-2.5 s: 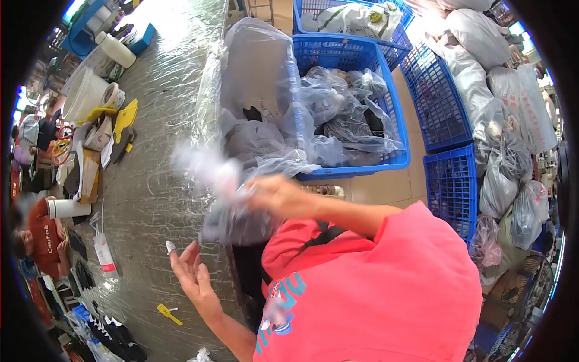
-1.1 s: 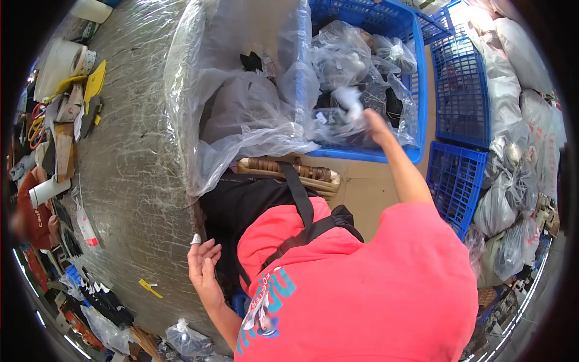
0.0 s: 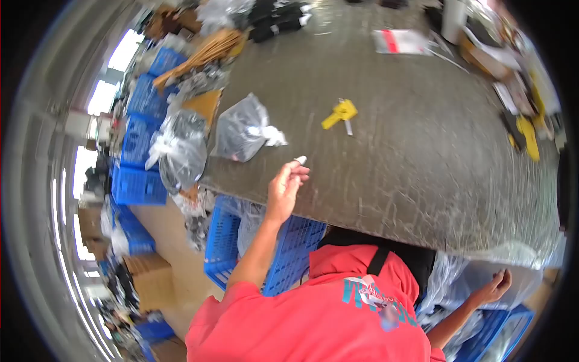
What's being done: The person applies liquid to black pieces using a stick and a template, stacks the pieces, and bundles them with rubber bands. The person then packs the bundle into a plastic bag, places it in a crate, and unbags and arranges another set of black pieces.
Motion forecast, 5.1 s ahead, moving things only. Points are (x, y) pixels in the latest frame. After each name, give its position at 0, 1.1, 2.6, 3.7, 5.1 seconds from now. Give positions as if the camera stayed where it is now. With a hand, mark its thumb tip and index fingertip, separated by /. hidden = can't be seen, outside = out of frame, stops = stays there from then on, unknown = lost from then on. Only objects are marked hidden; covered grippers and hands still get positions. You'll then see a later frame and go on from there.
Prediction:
yellow paddle-shaped template marked 37: (338, 115) (338, 113) (449, 132) (444, 176) (444, 176)
yellow paddle-shaped template: (346, 110) (342, 106) (458, 129) (460, 129) (467, 141)
flat black notched pad: (513, 129) (513, 129) (513, 129) (496, 134) (546, 115)
left hand: (298, 176)/(301, 161) (320, 128)/(321, 108) (445, 128)/(446, 117) (454, 130)/(450, 107) (461, 139)/(461, 116)
right hand: (500, 272)/(504, 270) (345, 116)/(354, 100) (505, 143)/(511, 141) (496, 150)/(503, 141) (548, 121)/(547, 116)

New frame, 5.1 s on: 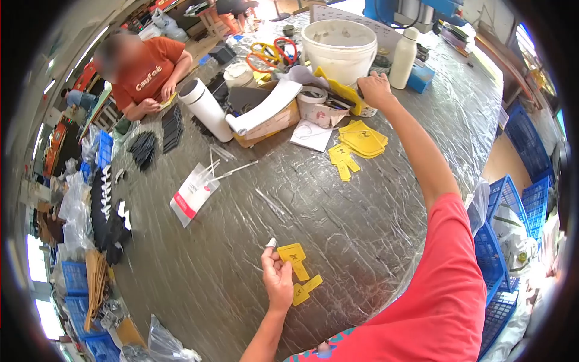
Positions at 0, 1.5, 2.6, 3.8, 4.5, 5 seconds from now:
clear plastic bag: (167, 345) (167, 345) (167, 345) (169, 347) (202, 357) (212, 358)
yellow paddle-shaped template marked 37: (306, 290) (306, 290) (306, 290) (300, 291) (315, 262) (317, 262)
yellow paddle-shaped template: (293, 258) (315, 151) stops
left hand: (287, 262)/(272, 242) (230, 354)/(215, 346) outside (191, 353)/(180, 346) (232, 359)/(219, 352) outside/(223, 353)
right hand: (369, 92)/(364, 87) (319, 167)/(322, 155) (324, 129)/(324, 125) (308, 284)/(300, 269) (324, 270)/(323, 256) outside/(243, 360)

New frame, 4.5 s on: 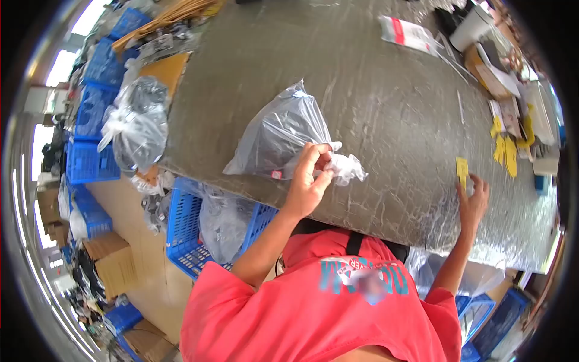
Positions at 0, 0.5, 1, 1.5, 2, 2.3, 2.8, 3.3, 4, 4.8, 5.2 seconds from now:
clear plastic bag: (285, 138) (307, 148) (317, 155) (322, 152) (326, 155) (326, 158) (362, 169) (348, 158) (421, 110) (411, 142) (174, 160)
left hand: (328, 171)/(331, 149) (336, 186)/(344, 153) (335, 210)/(347, 175) (326, 202)/(330, 164) (326, 210)/(347, 173) (308, 198)/(304, 167) (275, 181)/(260, 152) (288, 182)/(277, 158) (339, 30)/outside outside (168, 204)/(155, 201)
right hand: (459, 184)/(468, 175) (354, 199)/(353, 182) (351, 218)/(346, 214) (344, 211)/(344, 201) (348, 220)/(349, 207) (344, 226)/(348, 217) (421, 250)/(422, 233) (377, 102)/(378, 99) (511, 101)/(498, 99) unknown

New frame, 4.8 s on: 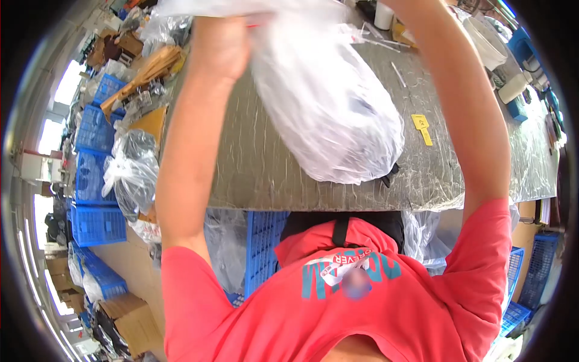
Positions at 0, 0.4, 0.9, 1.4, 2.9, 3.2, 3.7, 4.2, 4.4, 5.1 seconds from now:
clear plastic bag: (321, 100) (168, 197) (224, 244) hidden hidden hidden hidden hidden hidden hidden
long banded bundle of black pieces: hidden (333, 142) (333, 142) (333, 142) (235, 152) (233, 150) (212, 141) (206, 144) stops
small banded bundle of black pieces: hidden (379, 156) (380, 155) (374, 151) (369, 142) (346, 145) (253, 131) (250, 129) (233, 128) (231, 137)
thick stack of black pieces: hidden (350, 106) (350, 106) (350, 106) (350, 106) (350, 106) (350, 106) (374, 130) (370, 149) (344, 150)
thin white rubber band: hidden hidden hidden hidden hidden (342, 99) (342, 99) (365, 123) (366, 141) (350, 143)
left hand: (206, 7)/outside (169, 234)/(157, 234) (243, 233)/(242, 225) (249, 228)/(250, 219) (255, 175)/(262, 165) (243, 168)/(238, 154) (226, 158)/(218, 133) (259, 151)/(265, 128) (244, 150)/(252, 127) (327, 143)/(321, 119)

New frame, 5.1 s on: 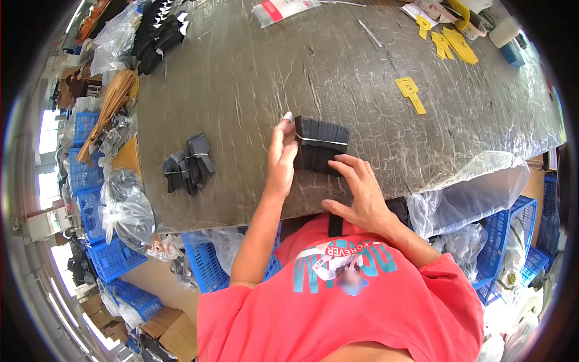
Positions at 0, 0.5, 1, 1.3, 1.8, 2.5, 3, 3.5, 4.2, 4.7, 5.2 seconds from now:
thick stack of black pieces: (320, 145) (324, 140) (336, 140) (320, 128) (313, 143) (334, 115) (342, 138) (367, 100) (309, 91) (316, 90) (321, 87)
thin white rubber band: (322, 141) (323, 138) hidden hidden hidden (272, 173) (381, 26) hidden hidden hidden hidden
left hand: (297, 144)/(285, 116) (300, 169)/(282, 138) (328, 139)/(329, 104) (330, 135)/(326, 106) (310, 142)/(302, 115) (264, 159)/(259, 131) (375, 31)/(376, 14) (330, 73)/(319, 52) (290, 78)/(280, 61) (314, 69)/(295, 50) (320, 58)/(298, 39)
right hand: (331, 201)/(336, 160) (325, 166)/(341, 114) (329, 158)/(346, 114) (319, 154)/(334, 110) (314, 173)/(310, 114) (339, 141)/(346, 88) (349, 163)/(347, 104) (377, 117)/(361, 83) (315, 84)/(308, 90) (323, 85)/(326, 104) (330, 108)/(340, 119)

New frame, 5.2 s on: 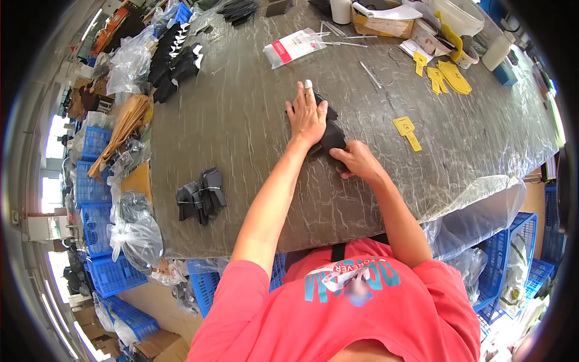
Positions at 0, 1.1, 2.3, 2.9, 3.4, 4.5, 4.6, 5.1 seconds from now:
thick stack of black pieces: (326, 129) (329, 132) (321, 136) (328, 141) (329, 142) (329, 129) (332, 129) (346, 144)
left hand: (326, 102)/(306, 83) (326, 105)/(306, 87) (313, 173)/(309, 155) (324, 184)/(321, 164) (335, 175)/(329, 154) (305, 115)/(297, 97) (307, 111)/(302, 95) (332, 128)/(328, 109)
right hand: (334, 150)/(343, 159) (379, 169)/(373, 156) (336, 168)/(344, 149) (347, 194)/(353, 151) (349, 198)/(351, 158) (349, 161)/(353, 118) (349, 161)/(353, 119) (347, 177)/(359, 120)

